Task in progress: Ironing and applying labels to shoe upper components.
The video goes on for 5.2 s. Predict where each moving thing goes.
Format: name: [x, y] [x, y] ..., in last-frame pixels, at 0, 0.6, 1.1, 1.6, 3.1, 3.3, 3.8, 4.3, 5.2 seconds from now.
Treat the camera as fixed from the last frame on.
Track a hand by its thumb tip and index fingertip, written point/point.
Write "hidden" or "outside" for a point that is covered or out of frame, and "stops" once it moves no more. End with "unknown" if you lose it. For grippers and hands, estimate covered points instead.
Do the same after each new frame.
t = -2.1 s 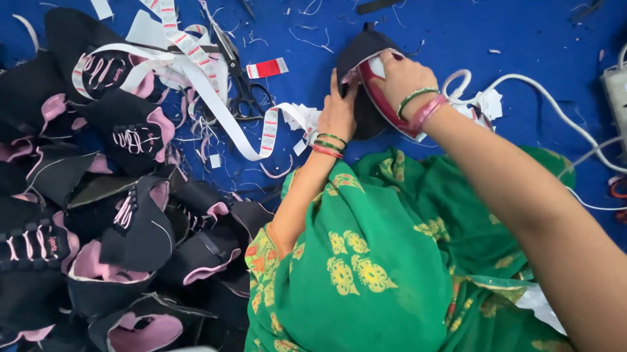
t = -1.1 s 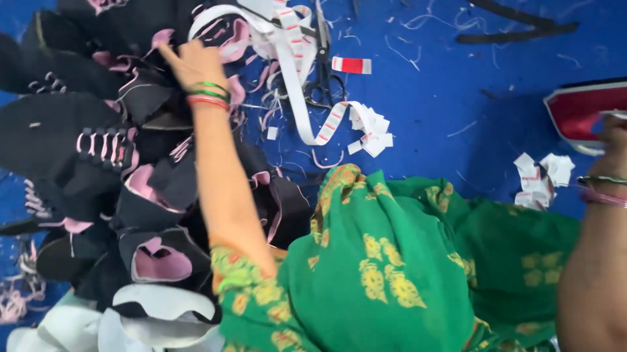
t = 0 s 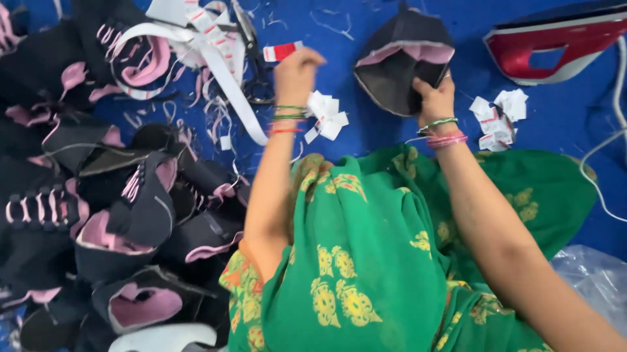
red and white iron: [549, 47] [549, 47] [549, 47] [549, 47] [572, 38] [558, 47] [467, 74] [458, 75] [455, 75]
small white label: hidden hidden [348, 94] [423, 34] hidden hidden hidden hidden hidden
left hand: [312, 62]/[321, 60] [311, 99]/[305, 87] [338, 94]/[342, 89] [414, 30]/[413, 28] [387, 81]/[406, 48] [387, 82]/[407, 51] [391, 77]/[410, 47] [392, 77]/[409, 45] [393, 81]/[397, 42]
right hand: [415, 78]/[429, 55] [415, 103]/[439, 54] [406, 112]/[423, 50] [419, 111]/[421, 56] [549, 59]/[595, 50] [544, 55]/[581, 33] [427, 71]/[447, 37] [434, 65]/[455, 38] [419, 79]/[431, 55]

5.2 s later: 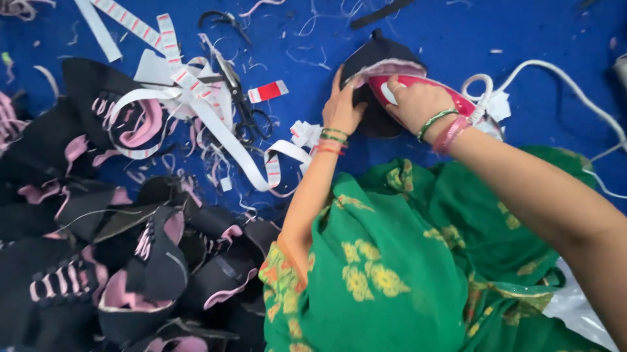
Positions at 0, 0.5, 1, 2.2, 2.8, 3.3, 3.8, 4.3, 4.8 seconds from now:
red and white iron: [411, 100] [416, 123] [410, 104] [449, 52] [491, 59] [475, 64] stops
black shoe upper with pink lining: [108, 101] [108, 101] [108, 101] [108, 101] [125, 111] [213, 73] [363, 112] [363, 107] [356, 97]
left hand: [363, 109]/[358, 75] [362, 107]/[356, 76] [361, 105]/[356, 76] outside [104, 132]/[105, 134] [164, 121]/[154, 105] [337, 118]/[344, 103] [337, 126]/[354, 104] [284, 138]/[276, 135]
right hand: [384, 105]/[391, 81] [394, 116]/[404, 94] [383, 102]/[393, 79] [452, 59]/[472, 36] [499, 84]/[505, 75] [425, 132]/[427, 120] [383, 147]/[393, 114] [376, 143]/[372, 122] [365, 141]/[355, 99]

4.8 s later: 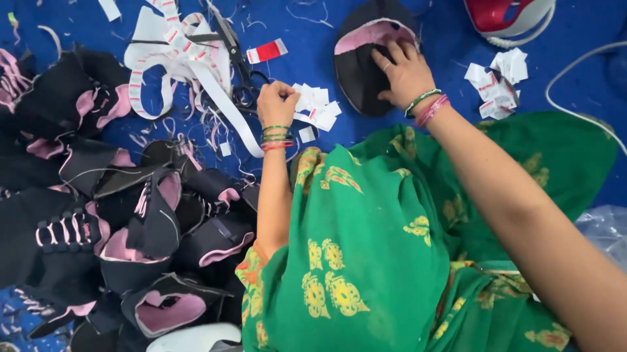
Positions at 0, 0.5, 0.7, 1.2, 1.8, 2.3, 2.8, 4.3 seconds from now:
red and white iron: [505, 17] [505, 17] [505, 17] [505, 17] [505, 17] [505, 17] outside [409, 68]
black shoe upper with pink lining: [374, 57] [371, 56] [376, 56] [387, 69] [376, 64] [372, 66] [374, 64] [384, 58]
small white label: hidden hidden [357, 72] [367, 58] [379, 41] [376, 47] [373, 48] hidden
left hand: [297, 96]/[288, 94] [288, 81]/[290, 79] [347, 63]/[358, 53] [383, 35]/[386, 35] [364, 73]/[373, 46] [362, 76]/[370, 50] [360, 87]/[369, 47] [368, 83]/[361, 48]
right hand: [381, 100]/[373, 53] [383, 100]/[376, 52] [386, 101]/[378, 54] [390, 104]/[384, 58] [382, 103]/[382, 49] [383, 105]/[383, 50] [497, 10]/outside [384, 55]/[401, 26]

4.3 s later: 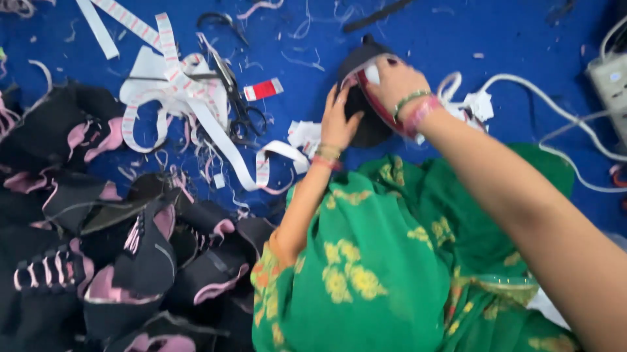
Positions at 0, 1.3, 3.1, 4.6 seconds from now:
red and white iron: [392, 96] [394, 94] [451, 31] [482, 24]
black shoe upper with pink lining: [147, 246] [147, 246] [105, 262] [359, 93]
left hand: [355, 110]/[347, 80] [351, 114]/[351, 70] [78, 270]/[77, 269] [299, 125]/[294, 126]
right hand: [368, 85]/[381, 61] [370, 89]/[385, 64] [464, 46]/[465, 41] [366, 127]/[357, 84]

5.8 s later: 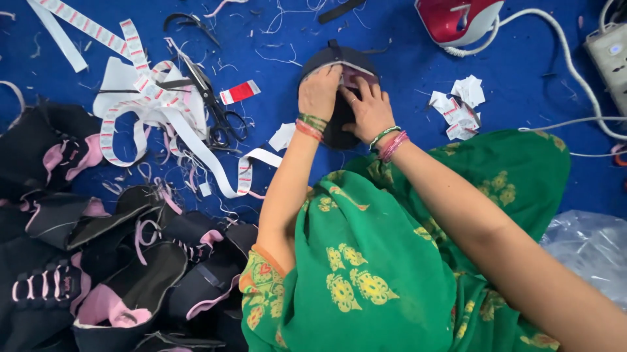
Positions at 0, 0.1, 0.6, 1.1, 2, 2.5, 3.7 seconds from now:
red and white iron: [458, 21] [458, 21] [458, 21] [458, 21] [385, 99] [371, 103] [383, 115]
left hand: [335, 80]/[338, 73] [336, 92]/[342, 80] [332, 116]/[330, 88] [321, 115]/[332, 85] [326, 117]/[331, 83] [324, 123]/[331, 87] outside
right hand: [347, 132]/[341, 87] [345, 129]/[341, 85] [344, 130]/[339, 88] [425, 72]/[452, 62] [354, 104]/[361, 74] [352, 96]/[359, 69] [359, 114]/[361, 86]

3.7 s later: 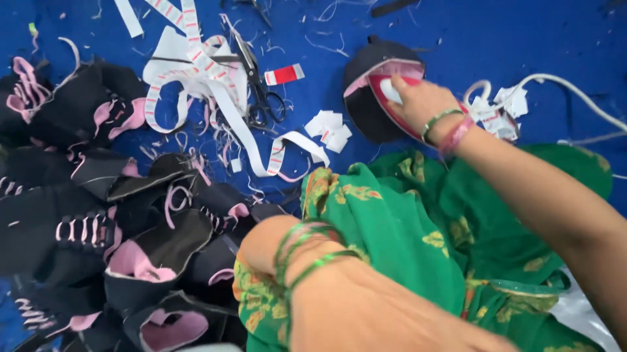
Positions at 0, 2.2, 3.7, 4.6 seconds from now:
red and white iron: [411, 106] [480, 28] [487, 22] [487, 22]
black shoe upper with pink lining: [110, 176] hidden [372, 70] [377, 61]
black shoe upper with pink lining: hidden [66, 119] [166, 99] [166, 99]
left hand: outside [37, 130]/[19, 121] [364, 103]/[372, 59] [369, 100]/[379, 66]
right hand: [388, 102]/[393, 75] [495, 48]/[513, 22] [421, 107]/[423, 102] [496, 83]/[501, 78]

